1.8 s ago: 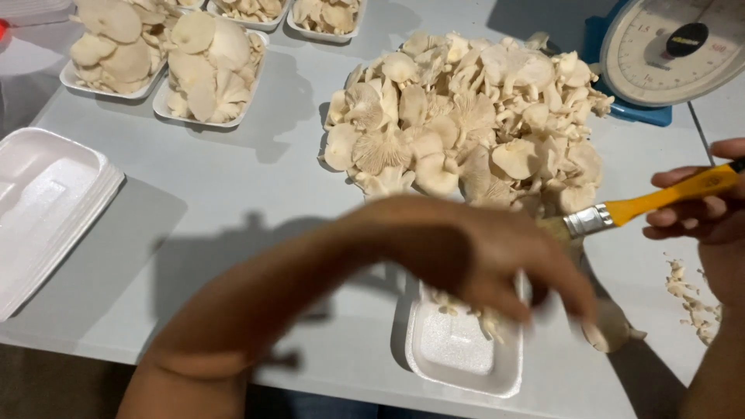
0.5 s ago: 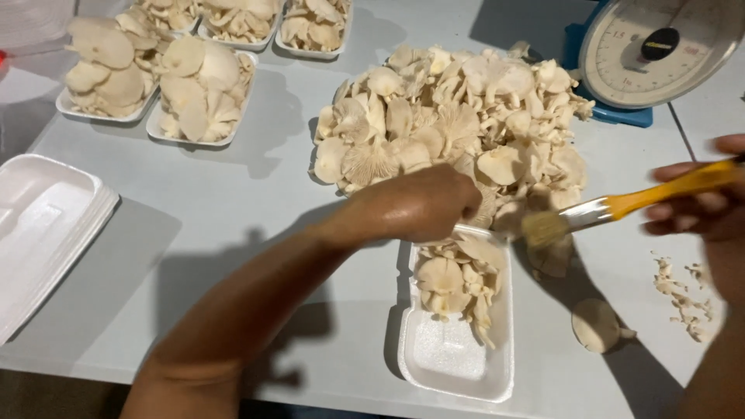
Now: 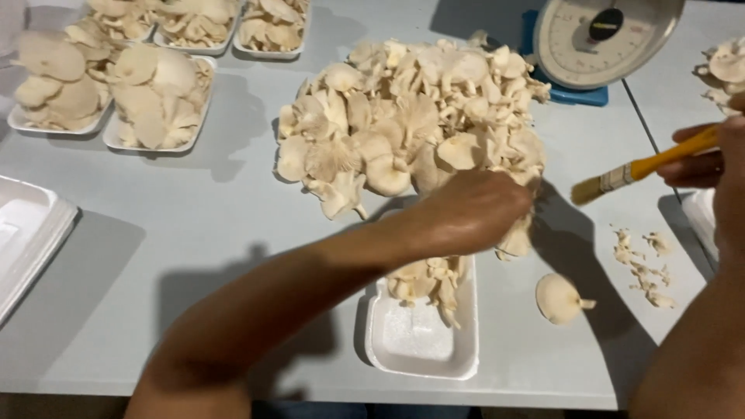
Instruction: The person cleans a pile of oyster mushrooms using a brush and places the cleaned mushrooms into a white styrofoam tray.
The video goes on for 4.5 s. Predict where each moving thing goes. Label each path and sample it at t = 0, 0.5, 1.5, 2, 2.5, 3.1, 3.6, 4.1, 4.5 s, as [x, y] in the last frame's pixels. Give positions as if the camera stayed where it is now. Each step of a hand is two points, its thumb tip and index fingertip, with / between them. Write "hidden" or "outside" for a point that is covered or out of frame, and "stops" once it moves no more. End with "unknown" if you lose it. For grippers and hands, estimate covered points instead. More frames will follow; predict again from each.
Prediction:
yellow-handled brush: [654, 163] [658, 160] [634, 167] [624, 181] [626, 190] [628, 202] [704, 173] [710, 154] [620, 138]
round-capped oyster mushroom: [560, 298] [529, 277] [461, 232] [446, 265] [451, 264] hidden hidden hidden [443, 273]
left hand: [505, 212]/[494, 232] [595, 323]/[604, 312] [446, 281]/[468, 251] [456, 315]/[457, 284] [456, 304]/[467, 279] [480, 258]/[494, 255] [508, 273]/[508, 291] [614, 269]/[602, 285] [447, 112]/[454, 130]
right hand: [733, 116]/[706, 117] [719, 118]/[713, 106] [670, 133]/[668, 121] [680, 138]/[677, 128] unknown

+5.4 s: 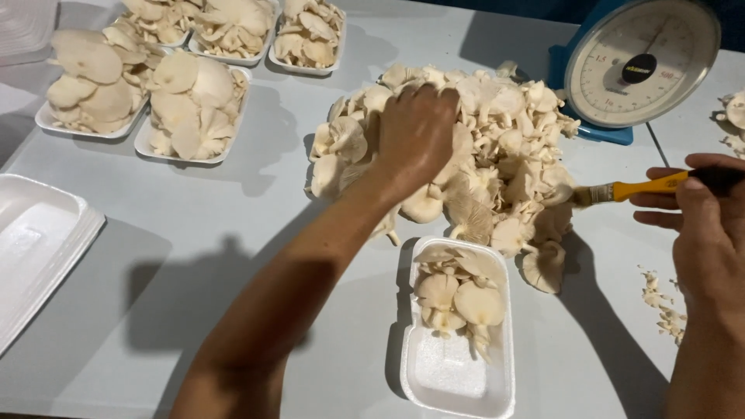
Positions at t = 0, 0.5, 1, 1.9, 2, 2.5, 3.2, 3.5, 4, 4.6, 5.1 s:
yellow-handled brush: [650, 186] [655, 186] [674, 186] [665, 183] [665, 184] [680, 185] [731, 198] outside [721, 202] [684, 209] [687, 199]
small oyster mushroom cluster: hidden hidden hidden hidden hidden hidden [594, 227] [604, 229] [624, 231] hidden hidden
left hand: [427, 123]/[454, 113] [532, 186]/[512, 191] [511, 169]/[504, 185] [506, 133]/[502, 157] [527, 176]/[526, 197] [535, 170]/[552, 176] [498, 98]/[530, 75] [599, 222]/[606, 235] [622, 236]/[630, 244] [474, 361]/[483, 378] [486, 351]/[464, 369]
right hand: [697, 178]/[688, 161] [704, 176]/[698, 159] [732, 175]/[723, 159] [720, 178]/[715, 164] [715, 180]/[712, 166] [732, 181]/[727, 168] outside outside outside [744, 175]/[735, 170] outside

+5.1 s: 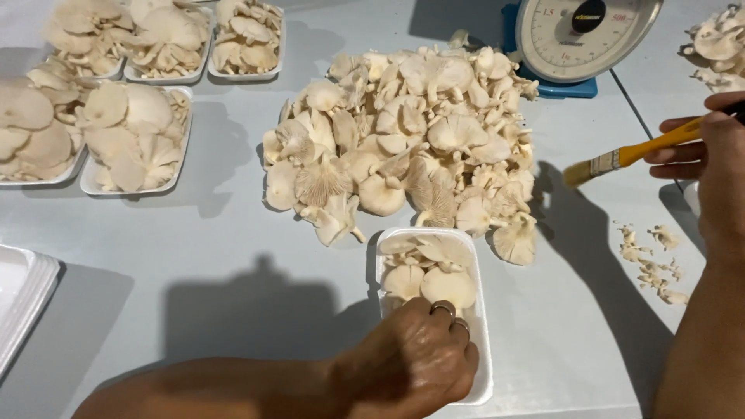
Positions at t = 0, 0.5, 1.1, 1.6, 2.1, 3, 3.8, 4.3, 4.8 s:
yellow-handled brush: [650, 147] [644, 147] [641, 148] [638, 149] [630, 151] [637, 143] [634, 153] [671, 169] [670, 164]
white styrofoam tray: [433, 314] [433, 314] [433, 314] [433, 314] [433, 314] [432, 314] [448, 326] stops
left hand: [456, 337]/[436, 359] [464, 343]/[455, 352] [484, 170]/[492, 187] [482, 182]/[504, 190] [452, 339]/[455, 343] [376, 230]/[387, 240] [367, 234]/[375, 252] [372, 225]/[376, 246] [456, 197]/[463, 215]
right hand: [718, 113]/[704, 106] [718, 113]/[704, 106] [698, 121]/[691, 103] [708, 116]/[693, 100] [701, 115]/[683, 105] [705, 116]/[653, 127] [702, 126]/[689, 106] [730, 130]/[699, 142] [724, 122]/[722, 113]

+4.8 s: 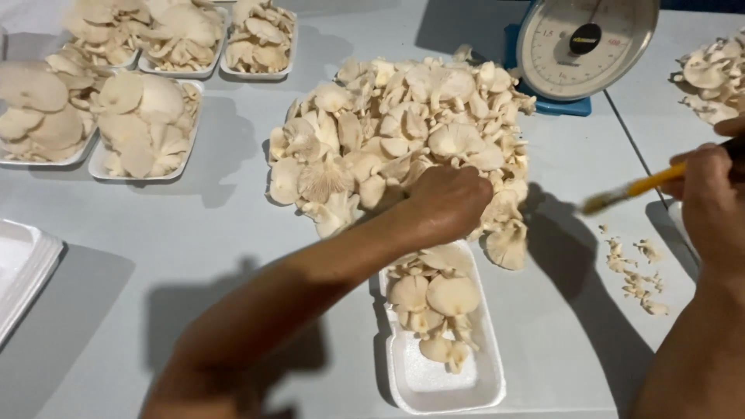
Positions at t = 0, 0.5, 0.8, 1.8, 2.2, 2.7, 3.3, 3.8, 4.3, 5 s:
yellow-handled brush: [658, 179] [629, 188] [625, 188] [601, 182] [591, 180] [590, 161] [594, 167] [604, 164] [607, 166] [610, 185]
thin-stemmed oyster mushroom: hidden [485, 215] [482, 241] [441, 299] stops
short-stemmed oyster mushroom: hidden hidden hidden hidden hidden hidden [449, 218] [480, 317] [467, 335] [449, 359]
left hand: [455, 201]/[461, 217] [482, 202]/[477, 212] [486, 218]/[504, 231] [473, 232]/[449, 262] [410, 195]/[402, 221] [434, 211]/[471, 197] [436, 208]/[446, 205] [501, 283]/[480, 307] [477, 340]/[472, 339] [421, 245]/[428, 250]
right hand: [708, 142]/[707, 134] [681, 147]/[673, 136] [676, 153]/[666, 136] unknown

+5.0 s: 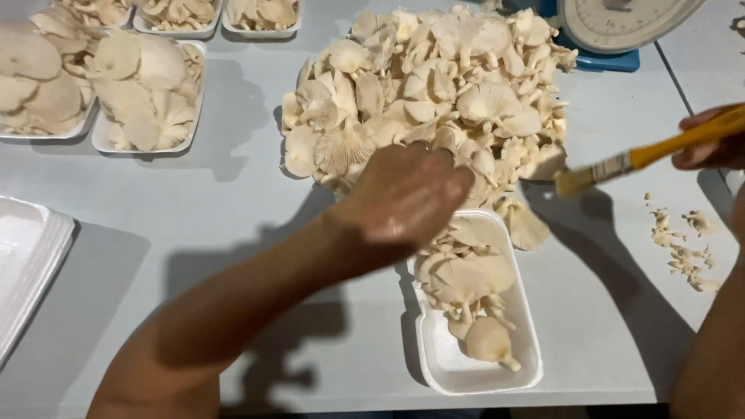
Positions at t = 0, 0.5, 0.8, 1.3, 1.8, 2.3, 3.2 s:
yellow-handled brush: [658, 150] [638, 154] [628, 158] [627, 156] [627, 158] [631, 156] [646, 141]
left hand: [449, 220]/[457, 224] [481, 153]/[482, 140] [478, 163]/[489, 157] [507, 300]/[490, 303] [512, 292]/[484, 308] [508, 297]/[492, 309] [452, 177]/[472, 173]
right hand: [686, 123]/[705, 126] [699, 114]/[688, 95] [687, 116]/[679, 95] [689, 119]/[677, 99] [691, 118]/[676, 99] [689, 116]/[677, 98] [732, 102]/[724, 86]

